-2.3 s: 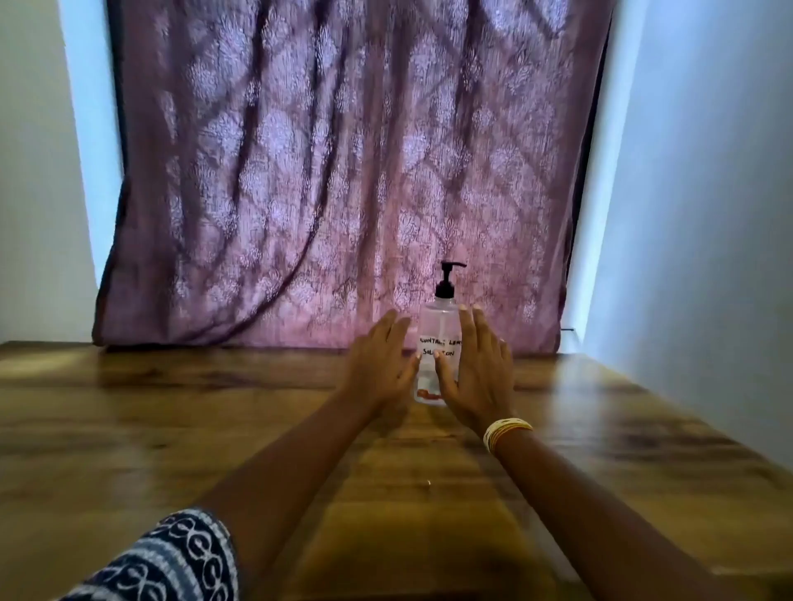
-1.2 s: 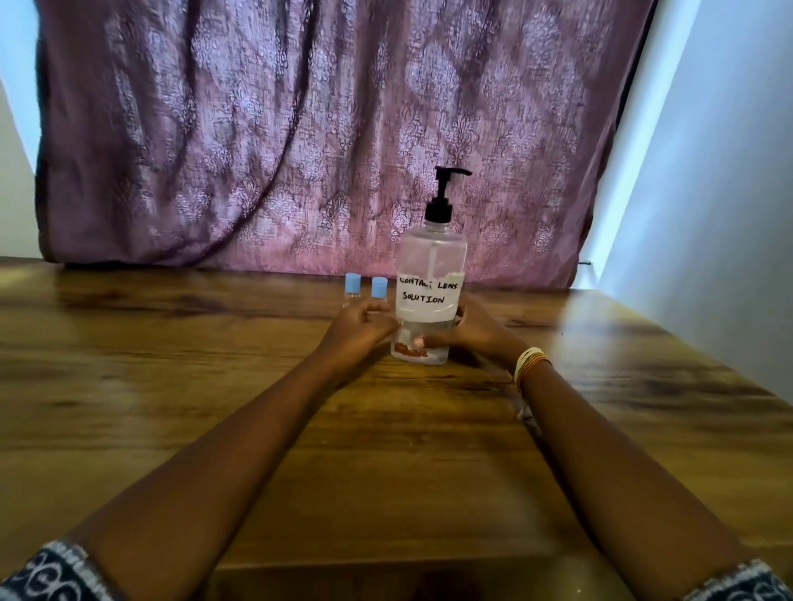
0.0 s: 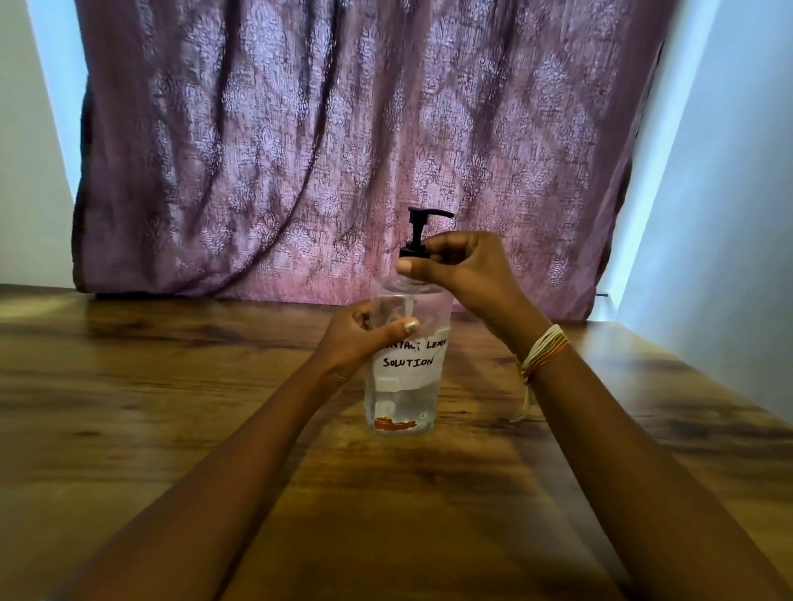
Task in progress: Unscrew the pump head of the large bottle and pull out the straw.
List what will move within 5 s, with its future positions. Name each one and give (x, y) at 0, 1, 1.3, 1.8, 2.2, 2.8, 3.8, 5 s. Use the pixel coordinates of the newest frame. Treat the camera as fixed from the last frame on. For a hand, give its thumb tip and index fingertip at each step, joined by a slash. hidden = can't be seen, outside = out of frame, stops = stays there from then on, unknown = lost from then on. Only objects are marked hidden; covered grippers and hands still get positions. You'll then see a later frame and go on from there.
black pump head with straw: (418, 239) (413, 234) (410, 235) (411, 234) (412, 233) (409, 232) (411, 232) (460, 100)
left hand: (410, 325)/(412, 307) (409, 322)/(416, 306) (407, 325)/(411, 307) (414, 325)/(412, 313) (409, 326)/(411, 313) (411, 323)/(417, 308) (409, 323)/(414, 307) (443, 269)/(442, 260)
right hand: (400, 267)/(407, 253) (394, 262)/(407, 239) (413, 258)/(413, 232) (416, 256)/(414, 233) (420, 252)/(414, 232) (420, 250)/(410, 233) (416, 252)/(407, 233) (462, 99)/(453, 109)

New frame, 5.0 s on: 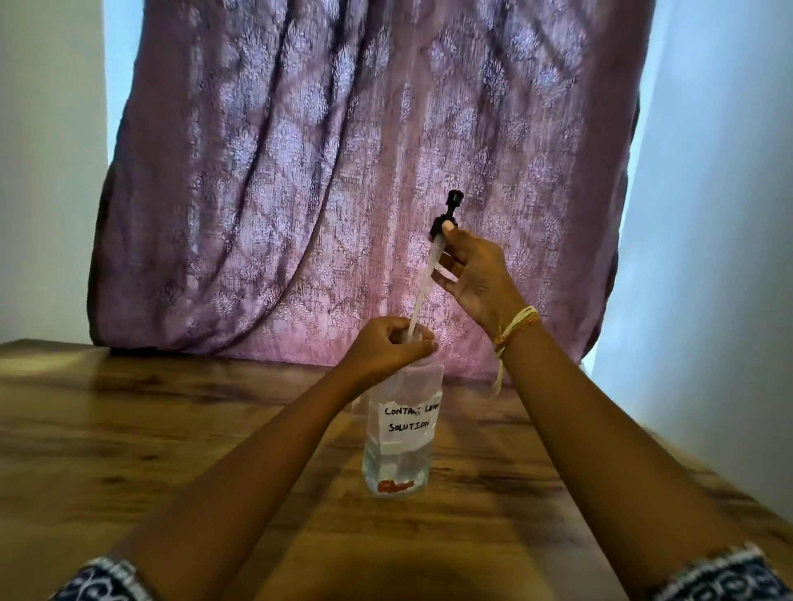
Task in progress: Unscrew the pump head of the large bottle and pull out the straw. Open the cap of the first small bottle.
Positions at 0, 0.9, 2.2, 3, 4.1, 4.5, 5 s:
large clear bottle labelled contact lens solution: (403, 419) (411, 428) (498, 393) stops
black pump head with straw: (442, 227) (530, 373) (533, 442) stops
small clear bottle: hidden hidden (383, 401) (383, 401) (364, 429) stops
small light blue cap: hidden hidden (386, 382) (386, 382) (367, 400) stops
left hand: (431, 346)/(431, 338) (418, 364)/(422, 370) (502, 442)/(478, 403) (346, 429)/(348, 430) (370, 439)/(369, 428) (369, 434)/(370, 431) (369, 441)/(371, 429)
right hand: (444, 225)/(438, 231) (518, 375)/(529, 372) (549, 448)/(539, 445) (448, 425)/(443, 424) (354, 406)/(363, 394) (355, 408)/(362, 396) (359, 412)/(362, 388)

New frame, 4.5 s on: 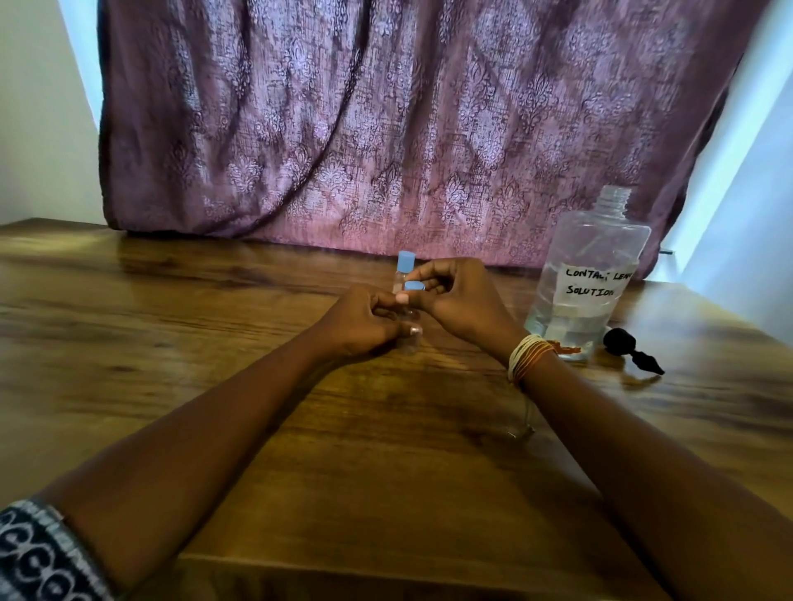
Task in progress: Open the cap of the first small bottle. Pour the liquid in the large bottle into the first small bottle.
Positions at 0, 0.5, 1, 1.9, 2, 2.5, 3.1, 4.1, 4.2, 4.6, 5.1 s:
large clear bottle labelled contact lens solution: (587, 280) (587, 280) (587, 280) (587, 280) (587, 280) (587, 280) (587, 280) (554, 280) (543, 280) (516, 267) (520, 298)
small clear bottle: (410, 322) (408, 324) (408, 324) (410, 324) (411, 324) (411, 324) (415, 318) (415, 321) (416, 322) (416, 329) (426, 338)
small light blue cap: (414, 289) (413, 290) (413, 292) (413, 289) (413, 289) (458, 299) (453, 313) stops
left hand: (415, 328)/(416, 324) (415, 337)/(417, 322) (414, 338)/(413, 322) (416, 338)/(415, 323) (418, 339)/(413, 323) (420, 340)/(413, 320) (423, 338)/(421, 321) (426, 326)/(429, 314) (426, 322)/(430, 304) (421, 319)/(425, 308) (429, 325)/(430, 314)
right hand: (398, 298)/(406, 283) (404, 302)/(407, 273) (412, 294)/(416, 265) (408, 300)/(411, 261) (408, 300)/(415, 266) (448, 297)/(446, 288) (450, 330)/(478, 290) (536, 238)/(564, 219) (525, 238)/(561, 213) (475, 296)/(507, 233) (460, 319)/(476, 264)

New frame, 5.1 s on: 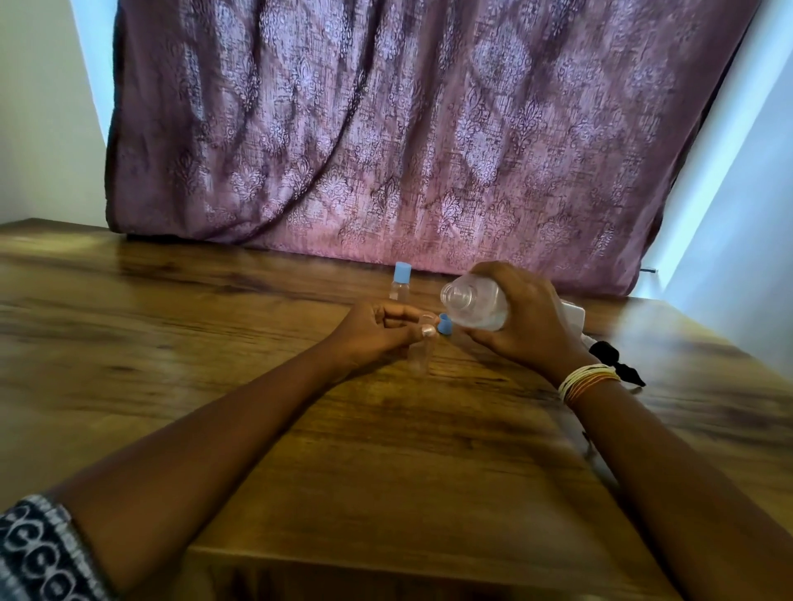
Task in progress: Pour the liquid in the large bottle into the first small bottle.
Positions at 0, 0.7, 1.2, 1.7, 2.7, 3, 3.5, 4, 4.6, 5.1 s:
large clear bottle labelled contact lens solution: (511, 310) (508, 304) (509, 300) (514, 295) (515, 293) stops
right hand: (454, 328)/(470, 276) (454, 321)/(462, 278) (453, 319)/(462, 275) (460, 314)/(466, 272) (461, 308)/(467, 271) stops

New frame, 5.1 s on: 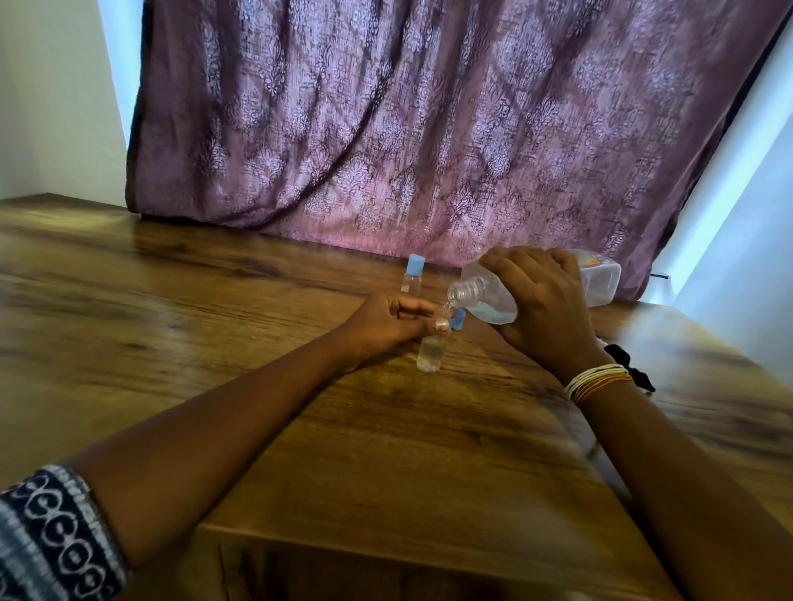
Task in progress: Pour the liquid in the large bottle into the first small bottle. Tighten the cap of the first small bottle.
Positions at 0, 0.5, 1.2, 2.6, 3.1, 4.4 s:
large clear bottle labelled contact lens solution: (535, 286) (535, 286) (534, 286) (557, 294) (555, 291) (545, 271)
small light blue cap: (457, 318) (457, 318) (457, 318) (457, 318) (457, 318) (476, 332)
right hand: (476, 300)/(486, 261) (478, 299)/(487, 260) (477, 300)/(485, 261) (540, 250)/(583, 228) (532, 326)/(549, 283) (468, 338)/(456, 334)

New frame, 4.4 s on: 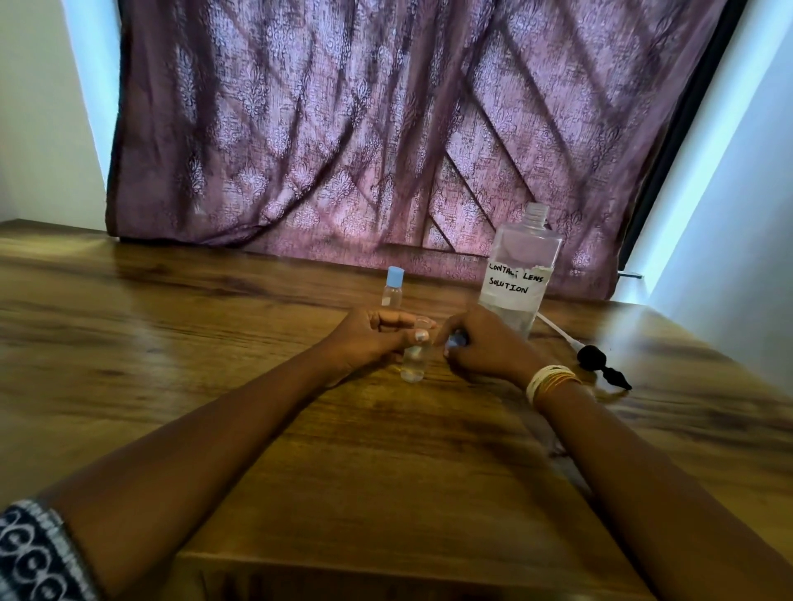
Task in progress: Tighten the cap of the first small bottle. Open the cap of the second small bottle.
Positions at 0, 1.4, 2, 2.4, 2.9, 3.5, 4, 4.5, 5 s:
small clear bottle: (416, 353) (417, 354) (418, 354) (419, 354) (418, 355) (419, 350) (426, 308) (422, 298) (422, 298)
small light blue cap: (456, 341) (423, 318) (423, 321) (425, 322) (424, 323) (424, 315) (431, 284) (428, 276) (428, 276)
small clear bottle with blue cap: (393, 289) (393, 289) (393, 289) (393, 289) (393, 289) (393, 289) (393, 289) (393, 289) (393, 316)
left hand: (422, 337)/(429, 325) (423, 358)/(429, 342) (421, 359)/(430, 342) (421, 360)/(428, 340) (421, 360)/(427, 340) (429, 370)/(425, 339) (381, 350)/(390, 331) (368, 334)/(371, 315) (397, 319)/(402, 302)
right hand: (450, 347)/(437, 343) (424, 330)/(412, 286) (427, 313)/(416, 287) (448, 318)/(429, 287) (433, 332)/(415, 293) (410, 340)/(416, 307) (422, 315)/(424, 310) (392, 311)/(409, 316) (384, 326)/(390, 335)

